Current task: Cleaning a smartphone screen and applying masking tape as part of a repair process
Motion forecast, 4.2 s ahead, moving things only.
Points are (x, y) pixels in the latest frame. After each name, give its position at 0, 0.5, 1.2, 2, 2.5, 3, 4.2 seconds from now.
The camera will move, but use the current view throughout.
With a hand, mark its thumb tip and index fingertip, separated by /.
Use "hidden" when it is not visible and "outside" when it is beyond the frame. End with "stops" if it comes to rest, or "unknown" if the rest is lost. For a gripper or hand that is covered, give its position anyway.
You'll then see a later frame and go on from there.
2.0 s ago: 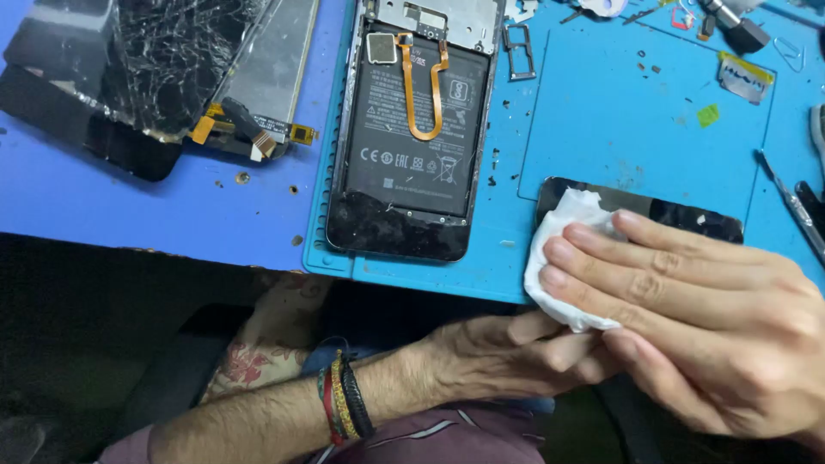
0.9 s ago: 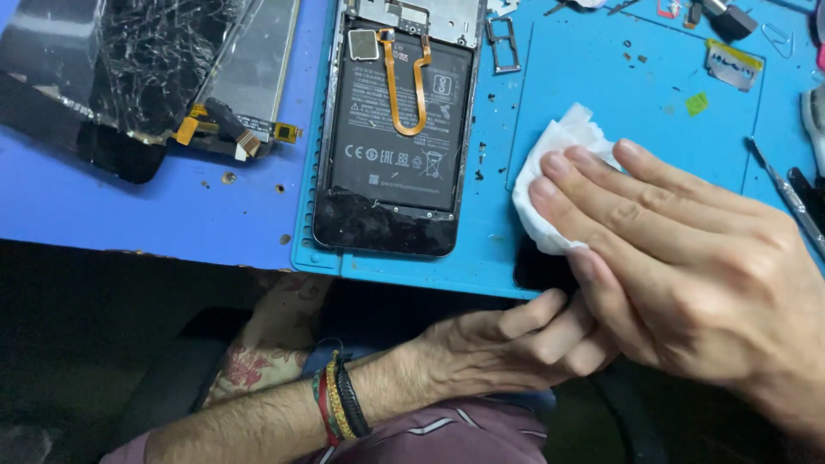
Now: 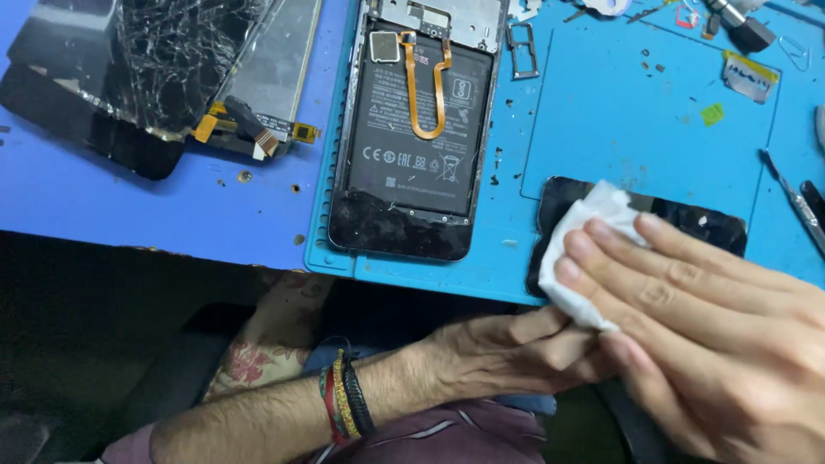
white tissue wipe: (580, 247) (550, 198) (549, 192) (563, 175) (548, 256) (548, 181) (560, 245)
left hand: (597, 356)/(631, 337) (593, 350)/(637, 323) (591, 349)/(639, 320) (595, 350)/(631, 320) (595, 358)/(621, 328) (594, 352)/(640, 325) (589, 353)/(611, 322)
right hand: (615, 350)/(555, 269) (578, 278)/(530, 215) (579, 274)/(530, 205) (579, 263)/(542, 190) (578, 351)/(521, 271) (572, 275)/(531, 201) (575, 354)/(527, 275)

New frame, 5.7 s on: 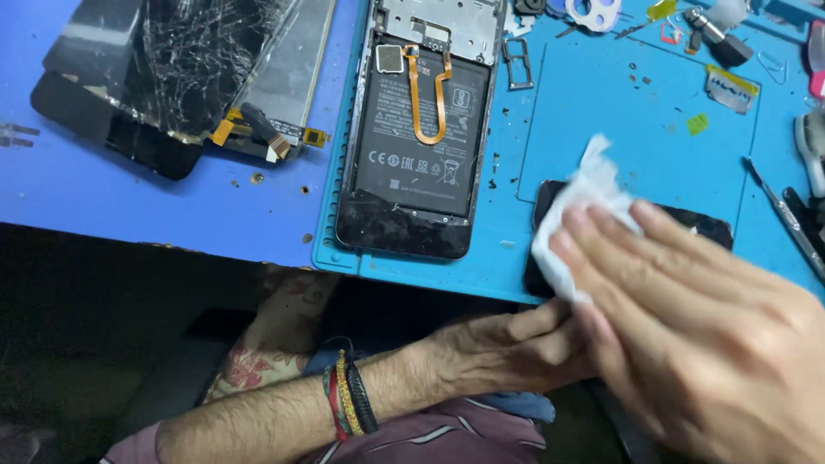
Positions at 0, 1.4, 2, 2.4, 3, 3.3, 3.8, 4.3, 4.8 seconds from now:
white tissue wipe: (575, 217) (691, 200) (655, 183) (698, 237) (630, 233) (762, 244) (752, 239) (762, 267) (749, 276)
left hand: (588, 353)/(619, 326) (635, 331)/(657, 312) (632, 350)/(641, 314) (633, 344)/(659, 317) (537, 346)/(551, 337) (639, 325)/(664, 320) (648, 331)/(667, 320) (647, 331)/(668, 321) (638, 334)/(659, 323)
right hand: (586, 322)/(548, 241) (686, 280)/(662, 215) (639, 266)/(619, 199) (710, 326)/(679, 253) (643, 330)/(611, 260) (760, 329)/(738, 256) (740, 327)/(725, 253) (757, 350)/(746, 277) (740, 359)/(727, 294)

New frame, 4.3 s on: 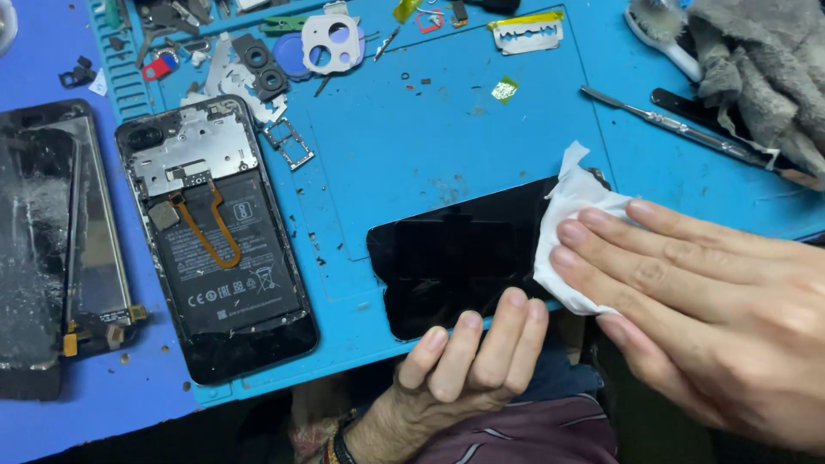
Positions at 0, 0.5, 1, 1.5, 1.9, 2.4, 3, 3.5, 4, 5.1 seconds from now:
white tissue wipe: (574, 229) (570, 242) (575, 218) (560, 198) (585, 281) (648, 355) (502, 444) (486, 401) (529, 387) (551, 192)
left hand: (535, 319)/(536, 309) (530, 324)/(533, 312) (528, 316)/(533, 312) (536, 318)/(528, 307) (534, 339)/(530, 313) unknown
right hand: (606, 321)/(555, 251) (595, 336)/(550, 273) (584, 312)/(552, 242) (572, 291)/(534, 221) (640, 386)/(564, 315) (674, 362)/(596, 355) outside/(498, 462) (574, 463)/(496, 420) outside/(492, 429) (596, 244)/(545, 191)

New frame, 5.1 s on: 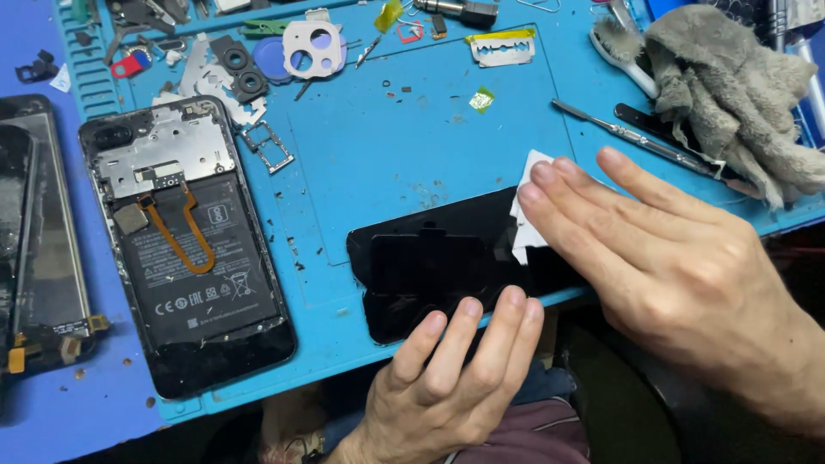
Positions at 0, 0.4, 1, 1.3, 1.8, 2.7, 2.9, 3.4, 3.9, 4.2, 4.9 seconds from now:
white tissue wipe: (532, 204) (535, 211) (541, 255) (532, 264) (468, 262) (507, 272) (516, 226) (553, 266) (554, 245) (593, 368) hidden
left hand: (531, 329)/(538, 307) (530, 323)/(535, 305) (530, 329)/(533, 310) (536, 332)/(535, 312) (529, 338)/(535, 314) (534, 341)/(528, 315) (534, 327)/(535, 311) (534, 326)/(539, 313) (530, 324)/(539, 314) (515, 349)/(533, 344) unknown
right hand: (575, 253)/(527, 203) (576, 265)/(529, 209) (594, 305)/(528, 242) (581, 307)/(519, 247) (526, 305)/(468, 257) (560, 296)/(499, 254) (565, 273)/(511, 235) (611, 299)/(545, 246) (600, 296)/(546, 249) (664, 387)/(577, 349) outside

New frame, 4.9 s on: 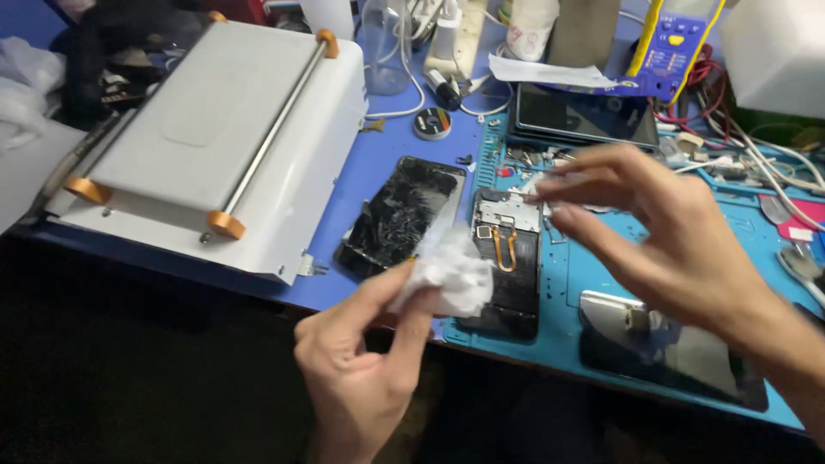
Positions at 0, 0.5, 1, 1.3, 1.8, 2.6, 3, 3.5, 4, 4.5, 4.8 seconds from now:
white tissue wipe: (450, 273) (348, 238) (281, 211) (244, 230) (245, 233) (380, 273) (405, 261) (576, 342) (794, 354) (758, 341) (754, 347)
clear plastic spray bottle: (384, 45) (383, 20) (391, 272) (263, 396) (301, 327) (388, 25) (402, 30) (502, 28) hidden hidden hidden
left hand: (431, 289)/(424, 259) (314, 258)/(329, 236) (253, 236)/(282, 215) (193, 260)/(262, 244) (200, 261)/(253, 222) (360, 258)/(362, 261) (380, 255)/(381, 254) (536, 331)/(538, 334) (687, 420)/(702, 404) (700, 403)/(713, 387) (700, 409)/(712, 395)
right hand: (555, 224)/(554, 179) outside (402, 249)/(376, 186) (327, 370)/(341, 304) (349, 288)/(362, 270) outside (379, 4)/outside (575, 364)/(559, 322) (824, 372)/(809, 354) (777, 381)/(739, 347) (782, 392)/(737, 353)

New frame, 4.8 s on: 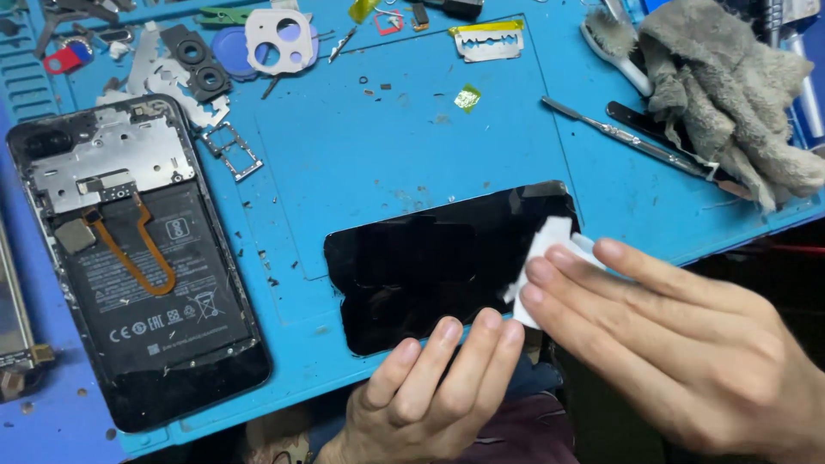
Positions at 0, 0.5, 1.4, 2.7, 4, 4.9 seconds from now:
white tissue wipe: (547, 266) (543, 192) (546, 205) (488, 278) (393, 260) (296, 351)
left hand: (508, 350)/(516, 329) (494, 330)/(509, 344) (490, 340)/(504, 348) (493, 366)/(502, 367) (369, 342)/(358, 393) (367, 353)/(341, 402)
right hand: (587, 339)/(528, 283) (573, 268)/(529, 230) (587, 294)/(533, 243) (527, 349)/(473, 298) (445, 343)/(393, 289) (350, 429)/(289, 376)

